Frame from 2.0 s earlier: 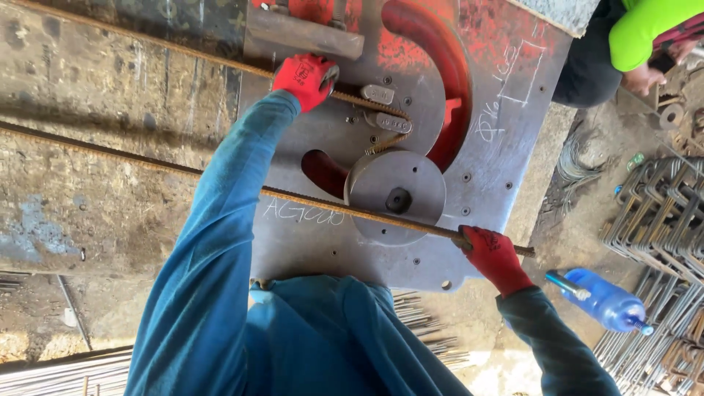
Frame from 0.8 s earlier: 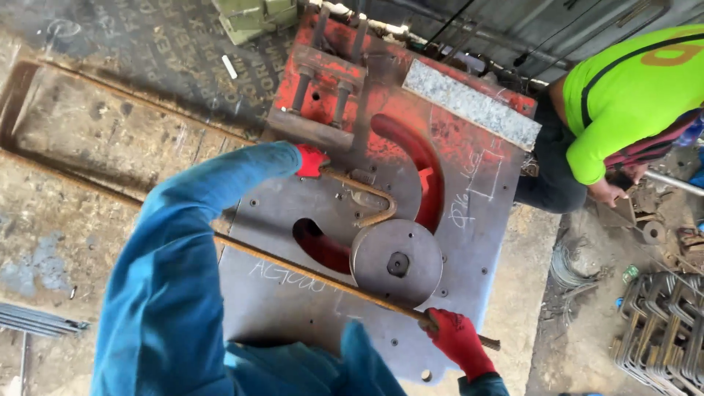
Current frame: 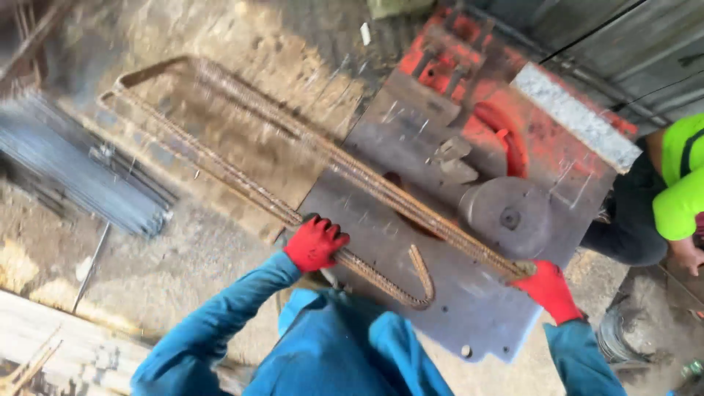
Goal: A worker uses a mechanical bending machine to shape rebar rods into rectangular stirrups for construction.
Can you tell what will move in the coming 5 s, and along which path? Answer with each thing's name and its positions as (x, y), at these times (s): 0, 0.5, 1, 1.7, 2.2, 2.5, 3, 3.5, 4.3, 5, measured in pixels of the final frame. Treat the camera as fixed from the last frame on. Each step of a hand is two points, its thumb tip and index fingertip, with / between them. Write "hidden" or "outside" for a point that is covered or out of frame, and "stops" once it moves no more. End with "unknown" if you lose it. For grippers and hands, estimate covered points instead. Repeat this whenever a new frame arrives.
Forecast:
bunch of U-shaped rebar stirrups with hooked ends: (336, 160) (331, 146) (357, 128) (377, 107) (372, 110) (348, 110) (334, 93) (309, 85) (293, 87) (298, 95)
left hand: (333, 255)/(344, 238) (333, 266)/(340, 260) (358, 236)/(360, 228) (387, 209)/(386, 205) (387, 212)/(384, 209) (391, 226)/(386, 228) (271, 104)/(257, 98) (173, 59)/(179, 73) (162, 107)/(160, 103) (152, 113)/(143, 117)
right hand: (505, 283)/(511, 268) (504, 275)/(513, 263) (529, 215)/(542, 199) (544, 186)/(550, 189) (536, 180)/(540, 179) (527, 188)/(531, 187) (342, 212)/(352, 181) (250, 164)/(258, 149) (213, 87)/(215, 72) (201, 87)/(204, 74)

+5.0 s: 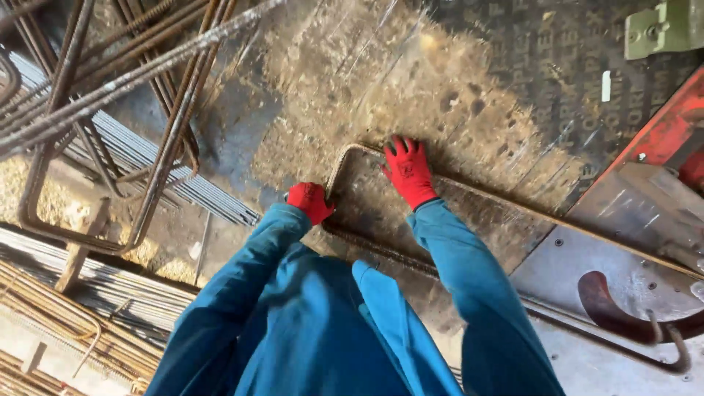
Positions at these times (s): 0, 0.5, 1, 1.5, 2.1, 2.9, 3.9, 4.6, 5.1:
bunch of U-shaped rebar stirrups with hooked ends: (528, 211) (528, 210) (540, 172) (525, 137) (496, 103) (449, 66) (471, 85) (453, 55) (492, 97)
left hand: (329, 202)/(317, 203) (331, 202)/(319, 205) (342, 138)/(329, 145) (349, 107)/(332, 118) (314, 64)/(301, 73) (290, 14)/(279, 21) (300, 52)/(289, 48) (290, 46)/(281, 46) (295, 42)/(282, 48)
right hand: (381, 168)/(386, 150) (366, 166)/(371, 149) (390, 106)/(392, 86) (402, 83)/(406, 60) (370, 31)/(372, 13) (340, 1)/outside (350, 7)/outside (316, 37)/(330, 0) (347, 147)/(355, 125)

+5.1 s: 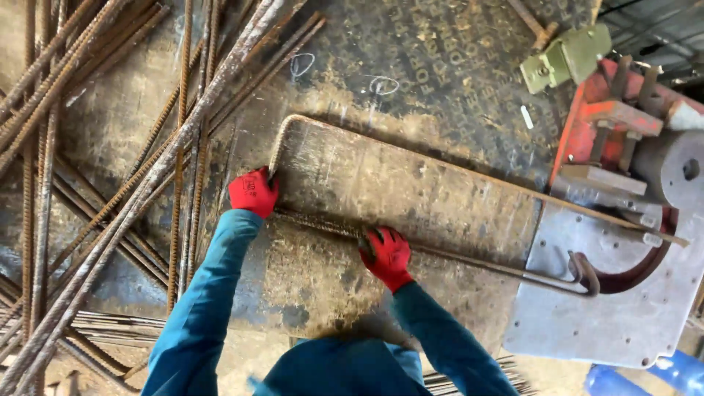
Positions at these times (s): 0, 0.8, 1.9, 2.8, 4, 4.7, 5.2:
bunch of U-shaped rebar stirrups with hooked ends: (473, 174) (502, 185) (460, 173) (439, 160) (399, 144) (366, 141) (389, 130)
left hand: (281, 176)/(267, 183) (278, 177)/(263, 182) (288, 116)/(286, 117) (265, 178)/(259, 184) (259, 168)/(254, 170) (258, 165)/(260, 171) (263, 168)/(264, 171)
right hand: (362, 249)/(365, 230) (304, 137)/(306, 113) (302, 116)/(305, 117) (298, 120)/(294, 101) (293, 111)/(287, 92) (298, 107)/(289, 89) (299, 108)/(295, 87)

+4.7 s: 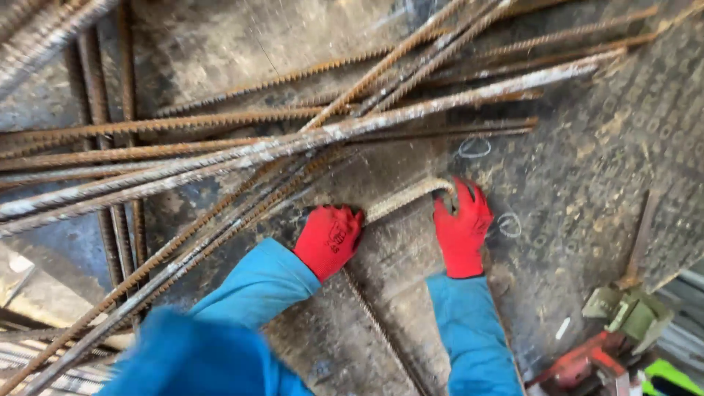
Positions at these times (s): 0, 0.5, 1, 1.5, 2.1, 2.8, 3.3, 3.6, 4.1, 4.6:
bunch of U-shaped rebar stirrups with hooked ends: (508, 335) (533, 340) (518, 323) (513, 326) (507, 328) (510, 354) (523, 366) (526, 358) (507, 347) (505, 328)
left hand: (355, 223)/(348, 228) (353, 226)/(348, 225) (350, 219)/(348, 223) (363, 222)/(351, 219) (362, 200)/(332, 195) (371, 216)/(337, 193) (366, 220)/(344, 200) (364, 204)/(341, 195) (359, 207)/(347, 210) (358, 218)/(345, 222)
right hand: (440, 198)/(451, 178) (438, 199)/(456, 181) (437, 197)/(453, 179) (436, 194)/(453, 176) (437, 185)/(475, 165) (395, 371)/(414, 358) (388, 359)/(411, 346) (421, 278)/(466, 258) (429, 181)/(444, 159) (427, 194)/(442, 173)

